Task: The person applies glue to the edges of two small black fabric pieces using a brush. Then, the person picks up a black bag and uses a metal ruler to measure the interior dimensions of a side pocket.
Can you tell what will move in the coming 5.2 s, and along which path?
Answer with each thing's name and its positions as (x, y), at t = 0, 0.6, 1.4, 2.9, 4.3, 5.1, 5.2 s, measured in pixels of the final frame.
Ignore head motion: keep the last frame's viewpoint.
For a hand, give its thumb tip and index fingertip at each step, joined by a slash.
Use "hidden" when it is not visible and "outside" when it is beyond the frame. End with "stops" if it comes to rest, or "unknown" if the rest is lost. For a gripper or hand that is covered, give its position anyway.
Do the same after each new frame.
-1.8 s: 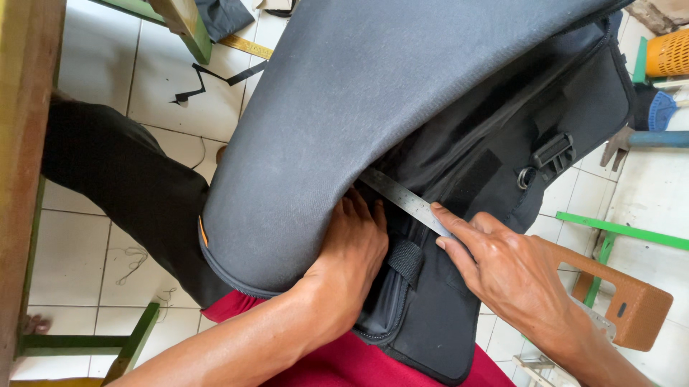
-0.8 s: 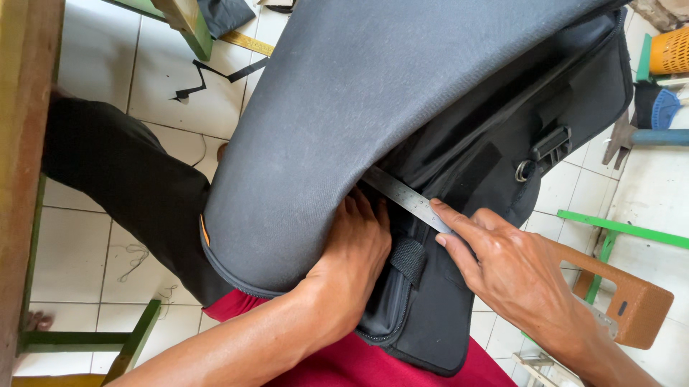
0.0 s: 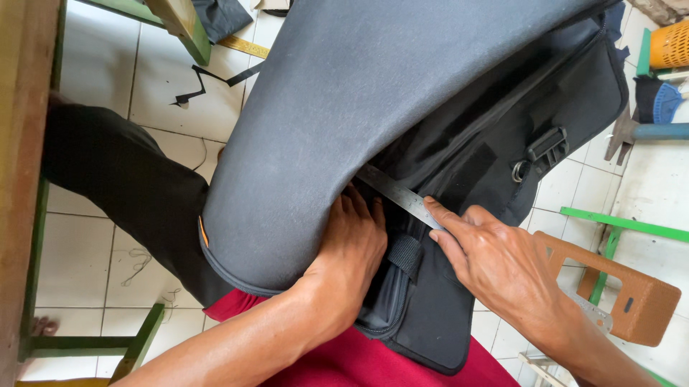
black fabric bag: (402, 148) (401, 150) (384, 146) (362, 126) (483, 182) (370, 188) (363, 189)
metal ruler: (426, 212) (427, 214) (499, 190) (598, 81) (461, 180) (422, 148) (419, 149)
left hand: (374, 241)/(370, 204) (374, 244)/(373, 204) (369, 245)/(373, 205) (390, 245)/(430, 176) (333, 205)/(380, 137) (200, 176)/(248, 113) (201, 177)/(249, 119)
right hand: (438, 242)/(429, 205) (439, 245)/(429, 207) (530, 221)/(496, 180) (470, 105)/(486, 94) (450, 191)/(450, 164) (438, 164)/(431, 153) (435, 166)/(429, 153)

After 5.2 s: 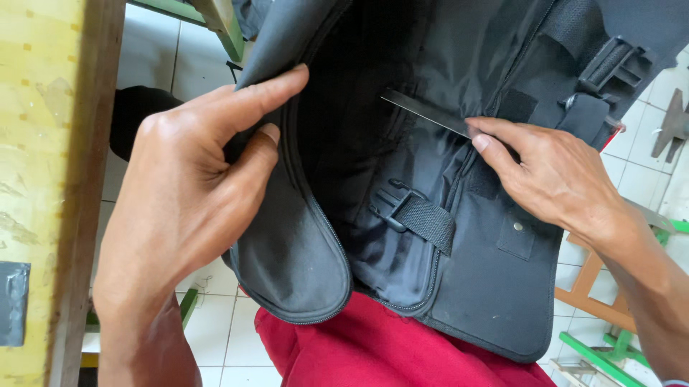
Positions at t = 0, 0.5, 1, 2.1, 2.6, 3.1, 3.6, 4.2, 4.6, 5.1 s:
black fabric bag: (418, 153) (371, 132) (376, 108) (397, 107) (396, 108) (394, 106) (405, 106) (411, 107) stops
metal ruler: (463, 127) (465, 165) (462, 175) (465, 184) stops
left hand: (262, 138)/(307, 83) (263, 146)/(317, 86) (276, 142)/(327, 84) (283, 150)/(340, 98) (283, 153)/(340, 101) (287, 149)/(343, 103) (284, 151)/(343, 102) (289, 152)/(345, 104) stops
right hand: (481, 143)/(472, 132) (459, 185)/(461, 144) (457, 190)/(455, 155) (448, 191)/(454, 156) stops

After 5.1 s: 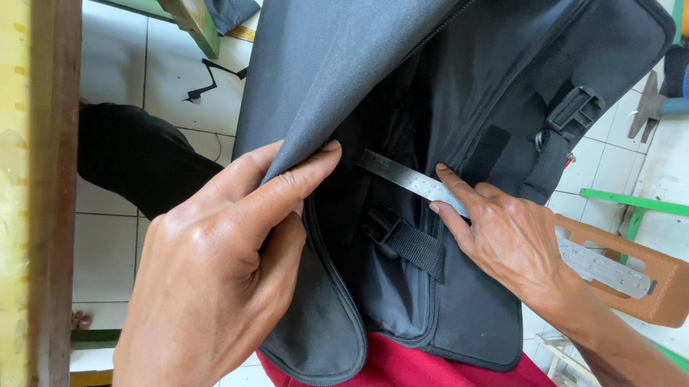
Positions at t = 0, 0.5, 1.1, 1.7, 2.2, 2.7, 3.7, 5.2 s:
black fabric bag: (405, 161) (407, 161) (410, 163) (408, 166) (426, 184) (423, 157) (410, 146) (448, 140)
metal ruler: (456, 202) (456, 202) (457, 201) (466, 202) (581, 57) (512, 66) (464, 102) (458, 104)
left hand: (280, 214)/(338, 159) (278, 214)/(336, 162) (280, 217)/(339, 161) (295, 222)/(355, 162) (349, 233)/(417, 165) (379, 214)/(446, 168) (352, 226)/(407, 202) (392, 215)/(470, 162)
right hand: (439, 212)/(443, 172) (439, 211)/(442, 172) (439, 211)/(444, 170) (448, 213)/(448, 171) (589, 91)/(547, 46) (508, 54)/outside (484, 89)/(494, 32) (499, 41)/(452, 82)

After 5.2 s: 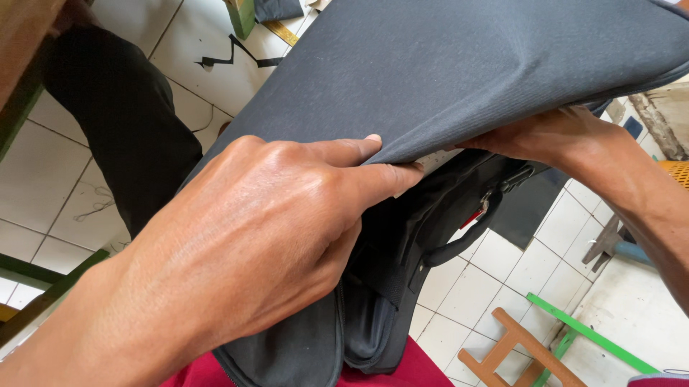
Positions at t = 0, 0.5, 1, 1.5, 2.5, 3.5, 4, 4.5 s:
black fabric bag: (404, 156) (399, 156) (391, 154) (412, 171) (405, 183) (378, 164) (373, 166) (381, 174)
metal ruler: (441, 158) (440, 157) (521, 161) (633, 189) hidden (471, 147) (445, 159) (446, 161)
left hand: (327, 206)/(418, 187) (329, 200)/(411, 185) (319, 204)/(399, 168) (312, 210)/(390, 180) (286, 206)/(354, 172) (266, 202)/(347, 162) (275, 203)/(355, 169) (287, 208)/(363, 177)
right hand: (494, 118)/(442, 136) (462, 153)/(452, 81) (492, 188)/(513, 141) outside/(669, 91) unknown

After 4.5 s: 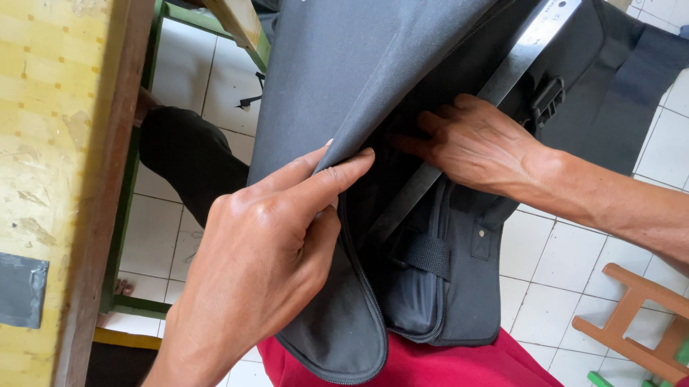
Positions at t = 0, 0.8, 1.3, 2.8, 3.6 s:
black fabric bag: (388, 159) (394, 159) (396, 157) (458, 128) (561, 63)
metal ruler: (472, 124) (477, 126) (480, 131) (597, 92) outside
left hand: (317, 210)/(372, 167) (313, 211)/(370, 166) (319, 213)/(374, 168) (386, 168)/(434, 119) outside
right hand: (427, 154)/(391, 146) (438, 158)/(404, 158) (437, 153)/(404, 148) (579, 91)/(556, 95) (678, 14)/outside

